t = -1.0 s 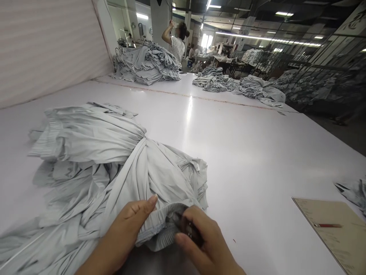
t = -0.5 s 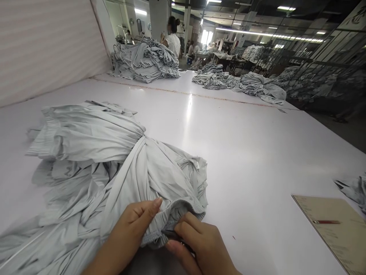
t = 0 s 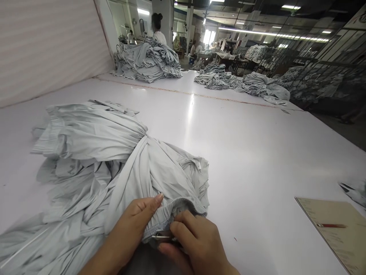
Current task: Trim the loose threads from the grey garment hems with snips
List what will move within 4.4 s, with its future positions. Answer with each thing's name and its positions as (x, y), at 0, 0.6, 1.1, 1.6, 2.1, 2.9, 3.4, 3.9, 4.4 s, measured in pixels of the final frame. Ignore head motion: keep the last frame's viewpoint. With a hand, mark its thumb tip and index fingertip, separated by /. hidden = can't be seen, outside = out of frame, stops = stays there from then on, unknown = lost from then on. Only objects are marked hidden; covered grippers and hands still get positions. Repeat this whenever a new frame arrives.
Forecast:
dark thread snips: (168, 239) (213, 205) (186, 196) (207, 207) (212, 214) (200, 221) (210, 228) (213, 208) (213, 234)
grey trousers with elastic waistband: (161, 208) (161, 205) (166, 200) (173, 198) (182, 204) (178, 205) (167, 209) (173, 200) (173, 207)
left hand: (169, 198)/(161, 219) (124, 196)/(118, 189) unknown
right hand: (163, 245)/(169, 237) (200, 201)/(201, 201) (177, 203)/(185, 207) (195, 206)/(200, 205) (200, 218)/(202, 215) (192, 223)/(202, 239) (188, 248)/(195, 226) (207, 213)/(204, 205) (198, 239)/(200, 236)

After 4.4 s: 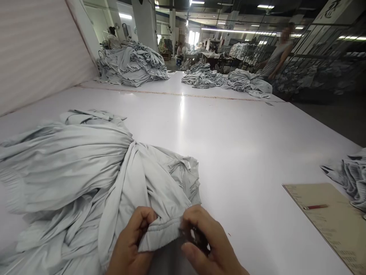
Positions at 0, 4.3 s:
dark thread snips: (196, 237) (203, 194)
grey trousers with elastic waistband: (157, 214) (168, 193)
left hand: (157, 236)/(153, 233) (158, 226)/(156, 217)
right hand: (180, 244)/(184, 240) (195, 197)/(197, 206)

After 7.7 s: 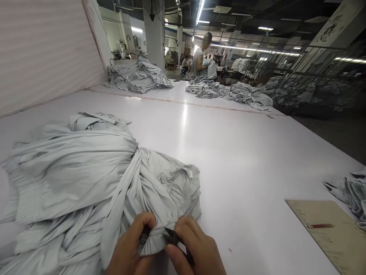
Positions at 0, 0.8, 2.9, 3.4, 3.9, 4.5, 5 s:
dark thread snips: (178, 242) (180, 235) (197, 197) (175, 185) (188, 198) (185, 211) (171, 221)
grey trousers with elastic waistband: (153, 218) (156, 216) hidden (71, 158) (93, 130) stops
grey shirt with neck label: hidden hidden (152, 193) (152, 193) (148, 188) (155, 193) (148, 203)
left hand: (151, 236)/(155, 232) (155, 236)/(156, 223) unknown
right hand: (168, 243)/(170, 249) (166, 240)/(175, 237) (183, 194)/(179, 200) (171, 185)/(170, 178) (180, 194)/(177, 195) (176, 208)/(175, 213) (159, 227)/(166, 230)

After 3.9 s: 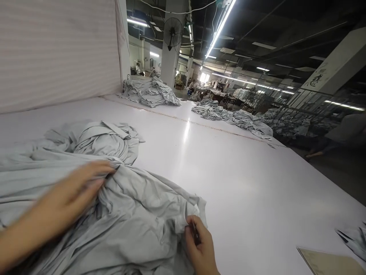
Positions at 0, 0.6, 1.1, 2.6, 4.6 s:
dark thread snips: (195, 232) (195, 252) (182, 266) outside (229, 244)
grey shirt with neck label: (154, 214) (164, 222) (157, 237) (160, 254) (103, 185)
left hand: (99, 181)/(110, 169) (153, 238)/(149, 240) (159, 238)/(136, 246) outside/(163, 249) (189, 209)/(189, 199)
right hand: (187, 225)/(183, 227) (185, 246)/(183, 252) (171, 274)/outside (189, 273)/outside (223, 243)/(221, 258)

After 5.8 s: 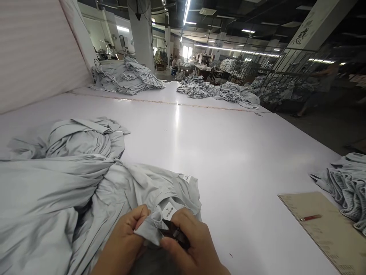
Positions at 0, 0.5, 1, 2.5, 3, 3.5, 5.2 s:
dark thread snips: (176, 233) (178, 234) (189, 239) (217, 217) (219, 208) (189, 212) (179, 247)
grey shirt with neck label: (152, 218) (145, 217) (152, 217) hidden (51, 208) stops
grey shirt with neck label: hidden hidden hidden (159, 211) (158, 205) (154, 213) (155, 226)
right hand: (164, 238)/(172, 239) (172, 241)/(166, 230) (180, 239)/(180, 240) (205, 215)/(211, 226) (215, 208)/(212, 220) (178, 214)/(185, 219) (173, 247)/(183, 265)

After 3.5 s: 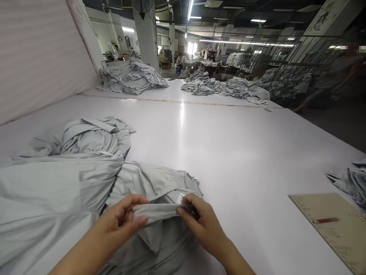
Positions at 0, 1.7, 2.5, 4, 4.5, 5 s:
dark thread snips: (190, 209) (180, 241) (179, 236) (172, 241) (178, 235) (192, 233)
grey shirt with neck label: (156, 208) (156, 220) (155, 222) (153, 220) (151, 220) (154, 222)
left hand: (147, 209)/(143, 210) (160, 235)/(164, 232) (155, 222)/(162, 219) (149, 232)/(131, 249) unknown
right hand: (180, 210)/(186, 215) (173, 241)/(183, 258) (174, 237)/(182, 252) (161, 249)/(166, 247) (166, 243)/(165, 232) (182, 231)/(182, 233)

